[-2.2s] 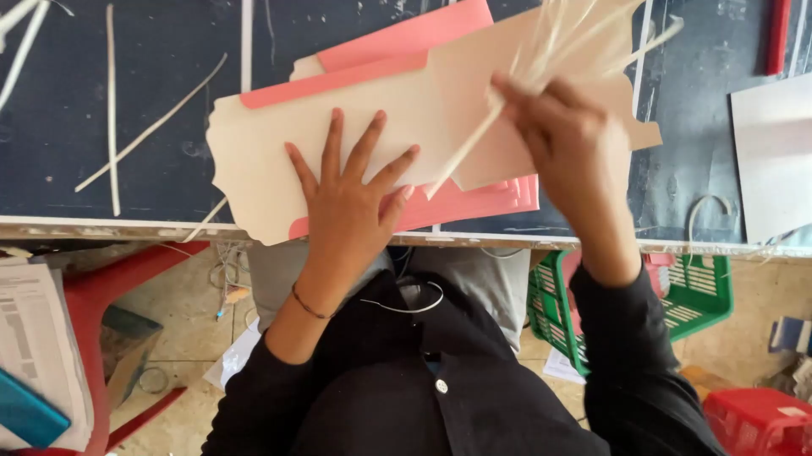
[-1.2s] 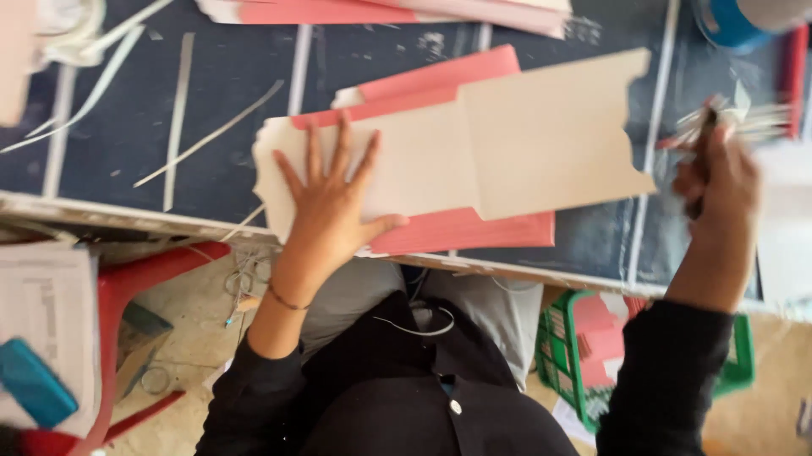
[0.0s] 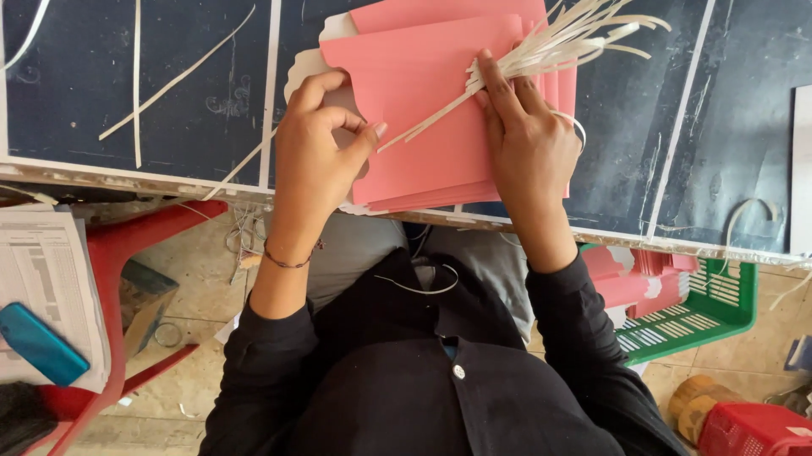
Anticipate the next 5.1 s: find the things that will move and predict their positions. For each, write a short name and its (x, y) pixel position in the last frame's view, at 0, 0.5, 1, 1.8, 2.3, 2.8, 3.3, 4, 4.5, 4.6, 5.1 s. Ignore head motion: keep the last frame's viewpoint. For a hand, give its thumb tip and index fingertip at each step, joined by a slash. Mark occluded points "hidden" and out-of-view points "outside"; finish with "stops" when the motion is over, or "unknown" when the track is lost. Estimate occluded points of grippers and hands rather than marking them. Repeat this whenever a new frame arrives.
pink and white paper envelope: hidden hidden hidden (443, 100) (440, 105) (440, 103) (447, 102) (433, 98) (414, 114) stops
bunch of white paper strips: (552, 48) (544, 47) (558, 32) outside outside (567, 147) outside (578, 39) (549, 50) (548, 50) (546, 58)
left hand: (379, 128)/(366, 142) (380, 131)/(341, 129) unknown
right hand: (489, 88)/(489, 55) (479, 89)/(487, 78) (477, 98)/(479, 73) (745, 39)/outside (550, 21)/outside (503, 205)/(499, 172) outside/(811, 85) (516, 82)/(512, 40) (482, 90)/(483, 58) (481, 92)/(483, 60) (471, 96)/(476, 64)

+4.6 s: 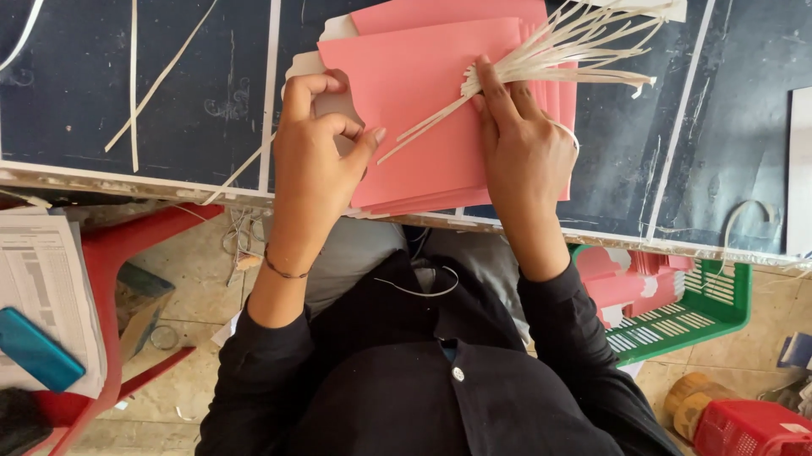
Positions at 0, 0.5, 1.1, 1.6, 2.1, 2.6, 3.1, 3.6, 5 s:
pink and white paper envelope: hidden hidden (454, 49) (452, 94) (445, 94) (452, 94) (464, 93) (503, 96) (428, 101)
bunch of white paper strips: (552, 51) (549, 59) (604, 70) (614, 40) (626, 7) (591, 137) (741, 106) outside (555, 60)
small dark utility knife: hidden hidden hidden hidden hidden (551, 186) (614, 178) (672, 171) hidden
left hand: (379, 130)/(362, 150) (347, 84)/(365, 54) (416, 99)/(406, 79) (419, 166)/(401, 170) (422, 153)/(419, 117) (423, 157)/(422, 120) (399, 167)/(406, 102) (432, 176)/(402, 77) (384, 66)/(396, 50)
right hand: (485, 92)/(486, 61) (474, 97)/(479, 65) (490, 112)/(485, 106) (810, 17)/(792, 42) (529, 13)/(519, 4) (524, 195)/(510, 160) (804, 70)/(799, 66) (732, 122)/(730, 137) (479, 98)/(483, 61)

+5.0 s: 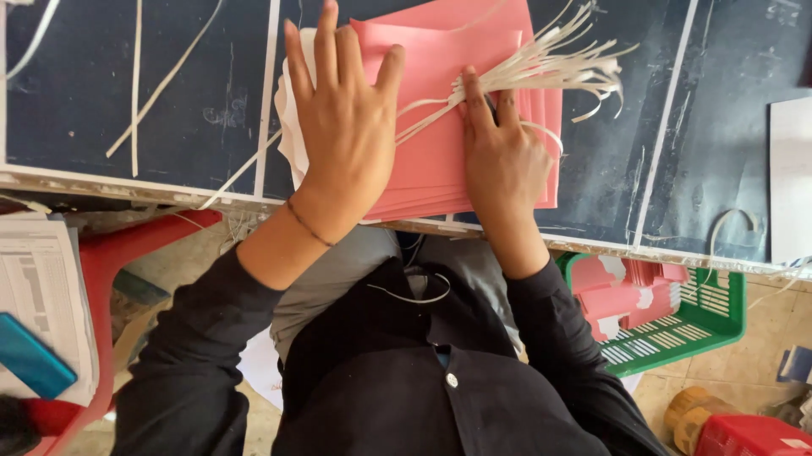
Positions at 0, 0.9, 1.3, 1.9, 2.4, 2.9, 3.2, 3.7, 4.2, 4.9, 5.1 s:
pink and white paper envelope: hidden hidden (479, 39) (444, 102) (456, 101) (445, 99) (445, 99) (451, 100) (462, 101) (422, 103) (409, 110)
bunch of white paper strips: (539, 70) (547, 62) (554, 58) (565, 50) (715, 72) (565, 139) (566, 141) (570, 139) (567, 105) (561, 50) (543, 58)
single white paper strip: hidden hidden hidden (377, 81) (338, 86) (218, 91) (125, 225) hidden hidden hidden hidden
left hand: (376, 73)/(387, 58) outside (433, 137)/(418, 121) (447, 174)/(441, 102) (439, 171)/(411, 122) (343, 132)/(349, 128) (337, 160)/(303, 83) (411, 163)/(412, 104) (382, 180)/(378, 92) (414, 178)/(391, 90) (334, 108)/(351, 135)
right hand: (468, 105)/(472, 70) (466, 107)/(467, 69) (492, 106)/(500, 72) (500, 106)/(496, 70) (802, 57)/(787, 89) (515, 196)/(505, 166) (512, 196)/(503, 165) (508, 199)/(499, 168) outside (508, 86)/(500, 44) (482, 92)/(477, 58)

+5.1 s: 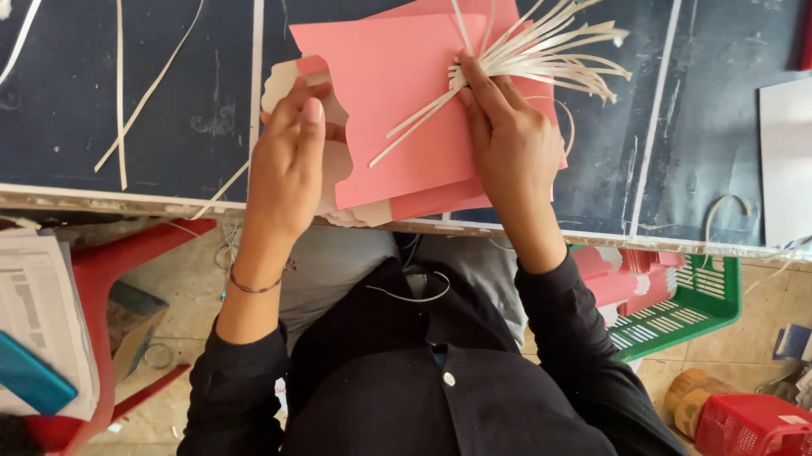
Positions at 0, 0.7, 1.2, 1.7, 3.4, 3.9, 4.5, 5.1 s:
pink and white paper envelope: hidden hidden outside (435, 107) (445, 106) (497, 94) (402, 116) (403, 117)
bunch of white paper strips: (533, 53) (527, 61) (529, 64) hidden hidden (770, 43) (535, 50) (535, 52)
left hand: (324, 113)/(343, 139) (355, 150)/(316, 121) outside (418, 176)/(407, 172) (388, 190)/(394, 106) (440, 176)/(413, 87) (365, 143)/(348, 158) (365, 150)/(324, 154)
right hand: (473, 90)/(466, 55) (457, 97)/(460, 66) (457, 105)/(458, 70) outside unknown

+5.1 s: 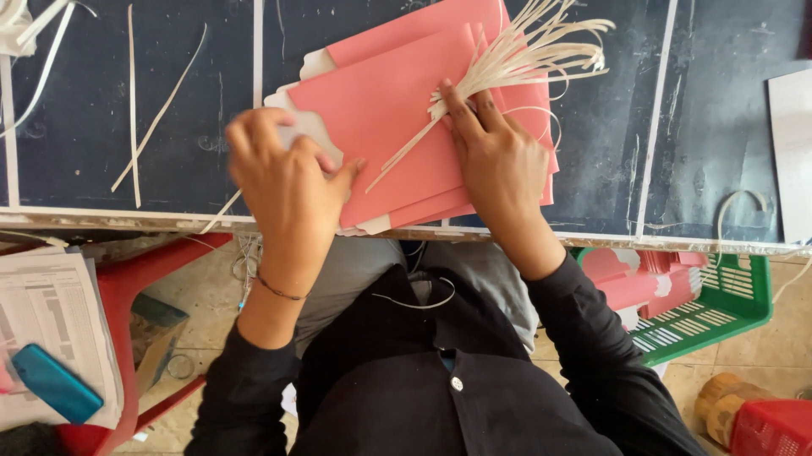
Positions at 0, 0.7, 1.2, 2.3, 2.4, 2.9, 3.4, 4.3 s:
pink and white paper envelope: (393, 127) (428, 169) hidden hidden hidden hidden hidden hidden
pink and white paper envelope: hidden (437, 55) (425, 114) (422, 115) (424, 110) (444, 104) (442, 105) (371, 133)
bunch of white paper strips: (520, 57) (578, 72) (666, 2) (550, 122) (586, 104) (681, 36) (594, 4) (485, 53)
small dark utility knife: hidden hidden hidden (522, 184) (544, 169) (665, 89) (596, 56) hidden
left hand: (361, 160)/(321, 165) (384, 137)/(365, 106) (420, 175)/(405, 128) (422, 176)/(415, 128) (409, 180)/(414, 131) (395, 191)/(353, 103) (420, 180)/(378, 94) (349, 151)/(327, 176)
right hand: (452, 112)/(447, 82) (470, 109)/(465, 85) (615, 37)/(605, 30) (508, 178)/(489, 153) (552, 147)/(536, 124) (698, 51)/(672, 31) (623, 40)/outside (434, 106)/(426, 79)

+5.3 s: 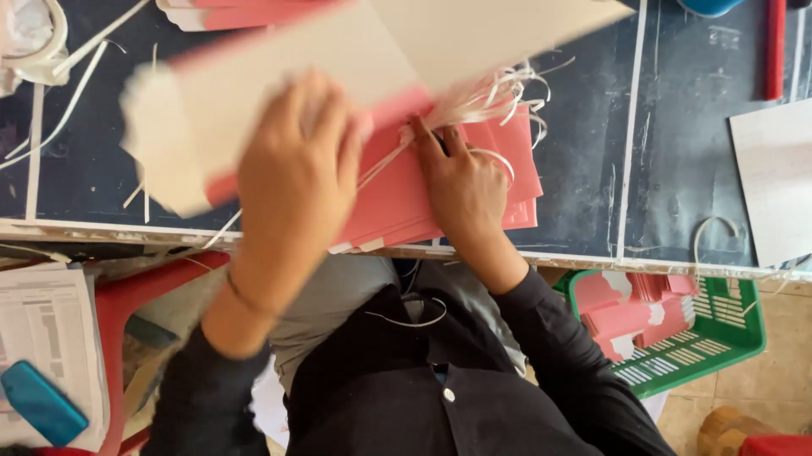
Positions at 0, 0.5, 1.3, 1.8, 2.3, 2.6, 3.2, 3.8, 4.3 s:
pink and white paper envelope: (368, 61) (401, 141) (409, 146) (408, 142) (414, 139) (412, 139) (419, 141) (435, 138) (435, 149)
bunch of white paper strips: (488, 99) (607, 23) (519, 68) (527, 67) (545, 91) (524, 163) (764, 283) hidden hidden
left hand: (360, 118)/(344, 101) (395, 196)/(398, 169) (400, 202)/(413, 172) (399, 198)/(413, 168) (402, 198)/(414, 167) (402, 196)/(413, 167) (414, 193)/(419, 164) (414, 199)/(414, 171) (390, 218)/(381, 133)
right hand: (435, 149)/(428, 136) (623, 33)/(609, 26) (451, 107)/(445, 83) (454, 105)/(447, 82) (489, 148)/(476, 121) (489, 220)/(470, 192) (724, 279)/(724, 268) (570, 287)/(569, 290) (671, 215)/(657, 202)

